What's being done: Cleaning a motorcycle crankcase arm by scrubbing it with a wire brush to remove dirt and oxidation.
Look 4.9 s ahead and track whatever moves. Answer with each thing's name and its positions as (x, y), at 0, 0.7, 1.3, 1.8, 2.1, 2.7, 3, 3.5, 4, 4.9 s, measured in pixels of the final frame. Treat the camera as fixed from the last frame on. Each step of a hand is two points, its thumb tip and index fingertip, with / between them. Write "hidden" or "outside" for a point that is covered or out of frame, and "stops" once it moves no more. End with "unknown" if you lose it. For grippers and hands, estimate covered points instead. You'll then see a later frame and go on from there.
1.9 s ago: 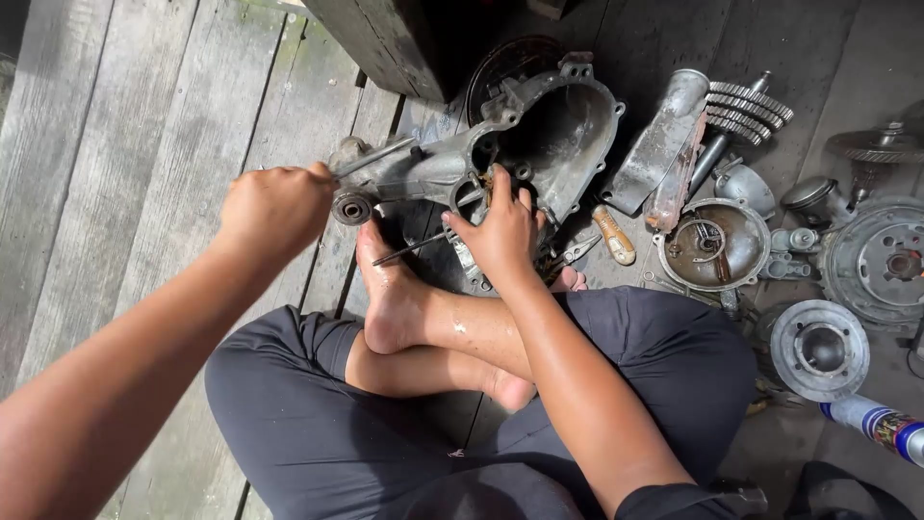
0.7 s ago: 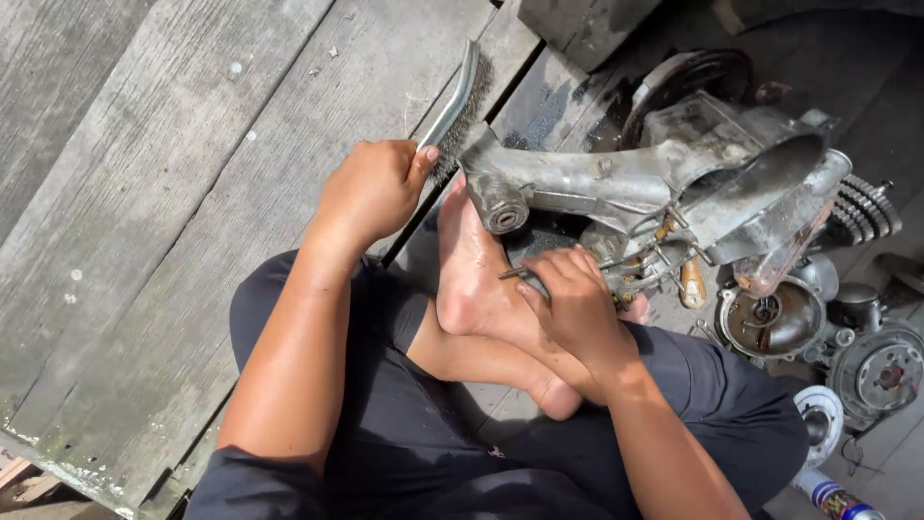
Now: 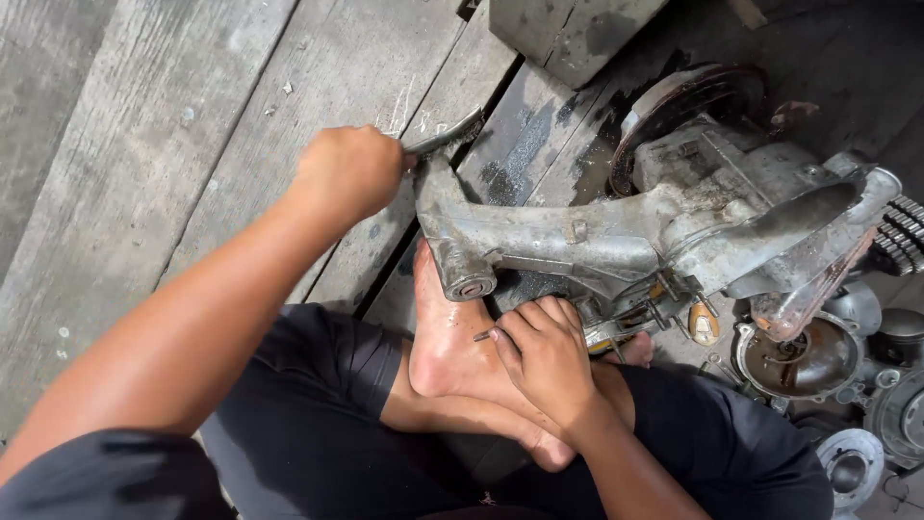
wire brush with red handle: (423, 147) (435, 177) (417, 143) (392, 159) (387, 179) (444, 210) (466, 193) (483, 192) (474, 205) (441, 165)
grey metal motorcycle crankcase: (679, 238) (677, 233) (672, 229) (674, 224) (672, 223) (677, 227) (676, 225) (673, 220) stops
left hand: (395, 163)/(378, 176) (383, 177)/(375, 197) (399, 156)/(379, 167) (378, 183)/(359, 202) (387, 202)/(381, 235) (405, 228)/(394, 251) (433, 214)/(412, 228) (464, 217)/(436, 233) (458, 235)/(429, 253) (415, 185)/(396, 196)
right hand: (490, 331)/(501, 330) (497, 327)/(514, 334) (500, 325)/(516, 334) (501, 326)/(508, 329) (506, 329)/(510, 325) (512, 326)/(517, 324) (511, 326)/(519, 325) (510, 324)/(517, 323) stops

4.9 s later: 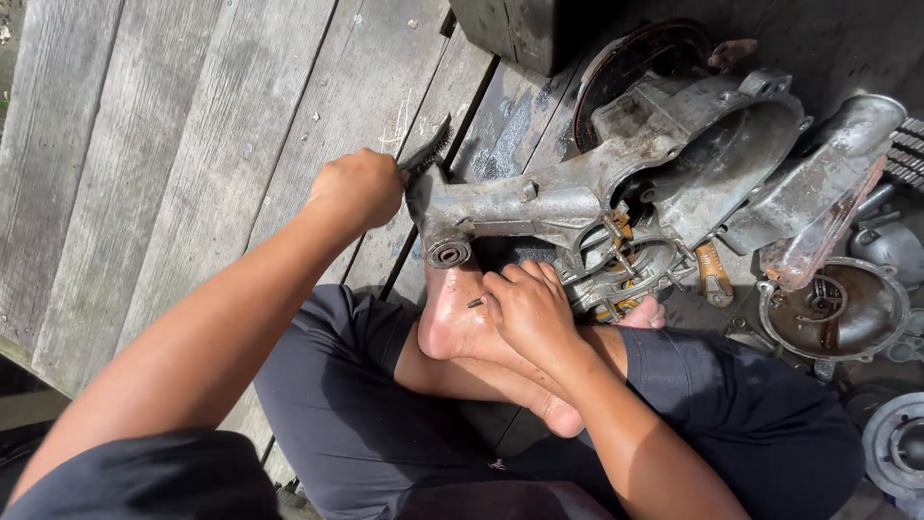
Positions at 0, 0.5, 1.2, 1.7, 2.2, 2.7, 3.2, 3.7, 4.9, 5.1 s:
wire brush with red handle: (411, 162) (413, 190) (411, 203) (409, 211) (399, 213) (399, 189) (395, 208) (384, 254) (421, 166) (420, 155)
left hand: (390, 181)/(377, 193) (381, 209)/(373, 224) (385, 222)/(367, 239) (367, 229)/(361, 259) (382, 240)/(356, 259) (385, 221)/(372, 236) (378, 237)/(358, 280) (358, 269)/(338, 315) (416, 188)/(401, 205) (419, 181)/(406, 199)
right hand: (487, 298)/(491, 295) (491, 294)/(496, 291) (491, 295)/(496, 292) (488, 291)/(493, 289) (486, 295)/(493, 293) (488, 296)/(493, 294) (491, 295)/(496, 292) (496, 296)/(501, 293) (503, 294)/(509, 293) (503, 292)/(511, 289)

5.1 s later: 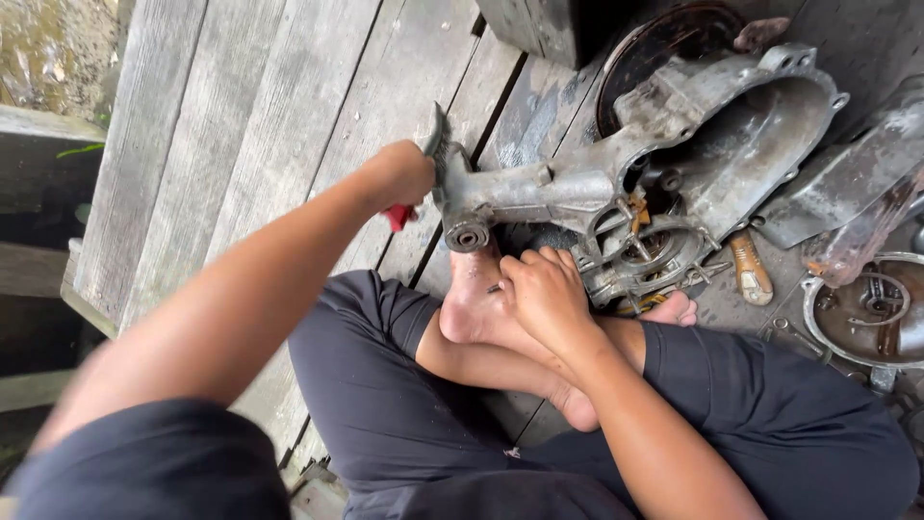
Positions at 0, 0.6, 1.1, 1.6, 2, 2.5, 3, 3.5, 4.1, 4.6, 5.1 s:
wire brush with red handle: (430, 153) (433, 171) (452, 185) (460, 129) (515, 233) (457, 222) (459, 207) (449, 205) (468, 233) (438, 187) (466, 232)
grey metal motorcycle crankcase: (645, 168) (655, 161) (666, 166) (631, 152) (631, 152) (644, 143) (650, 153) (638, 154) (638, 157) (641, 169) (634, 161)
left hand: (428, 177)/(417, 195) (416, 195)/(409, 211) (423, 201)/(424, 215) (448, 167)/(467, 189) (467, 282)/(479, 291) (425, 203)/(417, 167) (427, 204)/(399, 150) (421, 200)/(372, 151) (419, 198)/(372, 147) (422, 201)/(370, 151) (419, 204)/(364, 150)
right hand: (505, 285)/(512, 283) (513, 292)/(521, 289) (508, 299)/(514, 293) (476, 280)/(478, 257) (522, 292)/(529, 263) (483, 282)/(460, 237) (484, 263)/(463, 216) (487, 277)/(457, 225) (502, 296)/(474, 242) (478, 262)/(447, 209) (496, 299)/(471, 244)

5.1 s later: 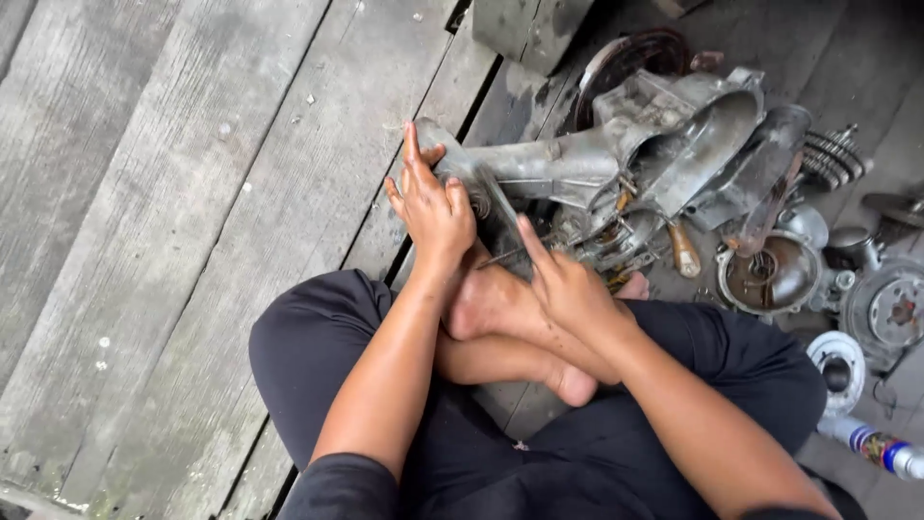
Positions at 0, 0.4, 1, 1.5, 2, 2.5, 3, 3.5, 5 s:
wire brush with red handle: (508, 212) (495, 194) (505, 209) (460, 150) (408, 109) (446, 119) (464, 133) (411, 126) (417, 128)
grey metal motorcycle crankcase: (628, 156) (632, 161) (630, 161) (646, 157) (644, 140) (650, 139) (642, 137) (636, 140) (658, 119)
left hand: (457, 186)/(406, 127) (457, 193)/(404, 136) (452, 187)/(400, 131) (440, 166)/(405, 151) (446, 166)/(434, 140) (450, 167)/(435, 145) (431, 165)/(435, 148) (427, 167)/(433, 151) (417, 184)/(427, 164)
right hand: (537, 273)/(519, 222) (518, 276)/(509, 214) (534, 278)/(520, 225) (506, 176)/(475, 147) (441, 150)/(424, 113) (486, 155)/(453, 109) (512, 168)/(470, 125) (451, 152)/(424, 121) (467, 164)/(428, 122)

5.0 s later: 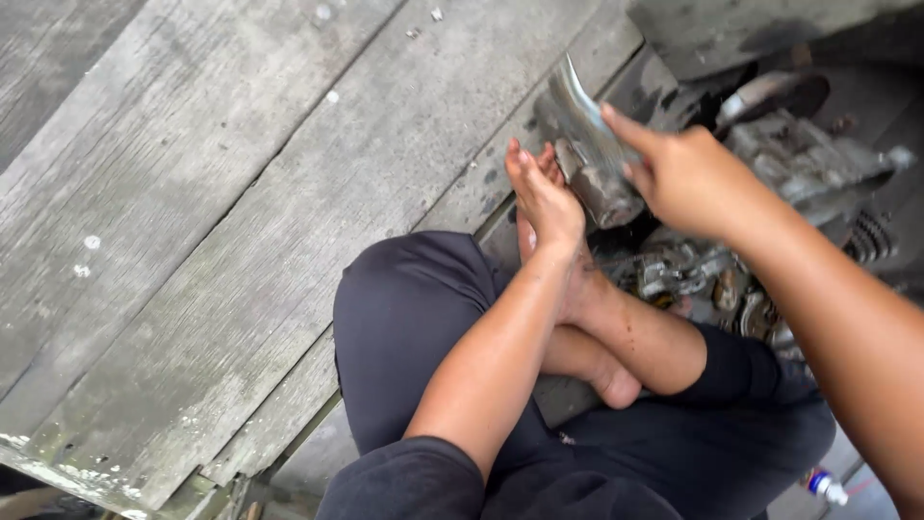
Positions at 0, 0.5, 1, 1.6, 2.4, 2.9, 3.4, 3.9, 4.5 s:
wire brush with red handle: (595, 113) (577, 115) (565, 109) (579, 130) (557, 76) (642, 160) (620, 138) (631, 158) (628, 150)
grey metal motorcycle crankcase: (729, 188) (726, 184) (729, 186) (725, 188) (711, 182) (708, 195) (711, 199) (717, 199) (723, 190)
left hand: (521, 161)/(518, 140) (519, 159)/(510, 140) (514, 165)/(508, 145) (511, 163)/(526, 145) (545, 160)/(528, 141) (555, 169)/(530, 142) (575, 188)/(538, 149) (577, 195)/(540, 148) (581, 197)/(528, 138)
right hand: (636, 173)/(609, 112) (620, 169)/(593, 110) (615, 158)/(579, 104) (639, 186)/(598, 132) (597, 118)/(566, 69) (679, 210)/(657, 161) (658, 179)/(630, 145) (685, 208)/(652, 169) (682, 203)/(647, 161)

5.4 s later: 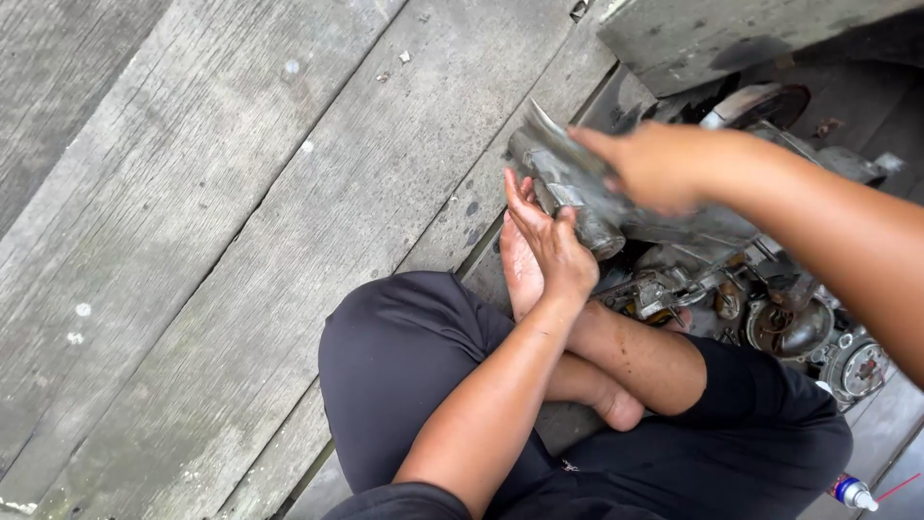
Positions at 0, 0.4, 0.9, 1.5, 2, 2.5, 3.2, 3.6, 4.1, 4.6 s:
wire brush with red handle: (567, 140) (651, 221) (690, 197) (683, 189) (666, 221) (723, 272) (682, 197) (688, 206) (694, 201) (706, 182)
grey metal motorcycle crankcase: (718, 211) (730, 216) (726, 220) (727, 220) (718, 234) (720, 243) (722, 243) (718, 227) stops
left hand: (566, 219)/(513, 173) (560, 210)/(517, 174) (559, 201)/(520, 174) (556, 200)/(517, 172) (545, 202)/(508, 173) (548, 204)/(518, 170) (620, 237)/(592, 168) (621, 234)/(595, 168) (621, 235)/(592, 151) (621, 235)/(596, 149)
right hand: (617, 193)/(573, 130) (727, 291)/(668, 226) (762, 252)/(704, 196) (738, 243)/(692, 190) (701, 306)/(681, 229) (723, 353)/(737, 282) (712, 261)/(691, 196) (745, 294)/(701, 204) (745, 279)/(706, 204) (768, 254)/(724, 192)

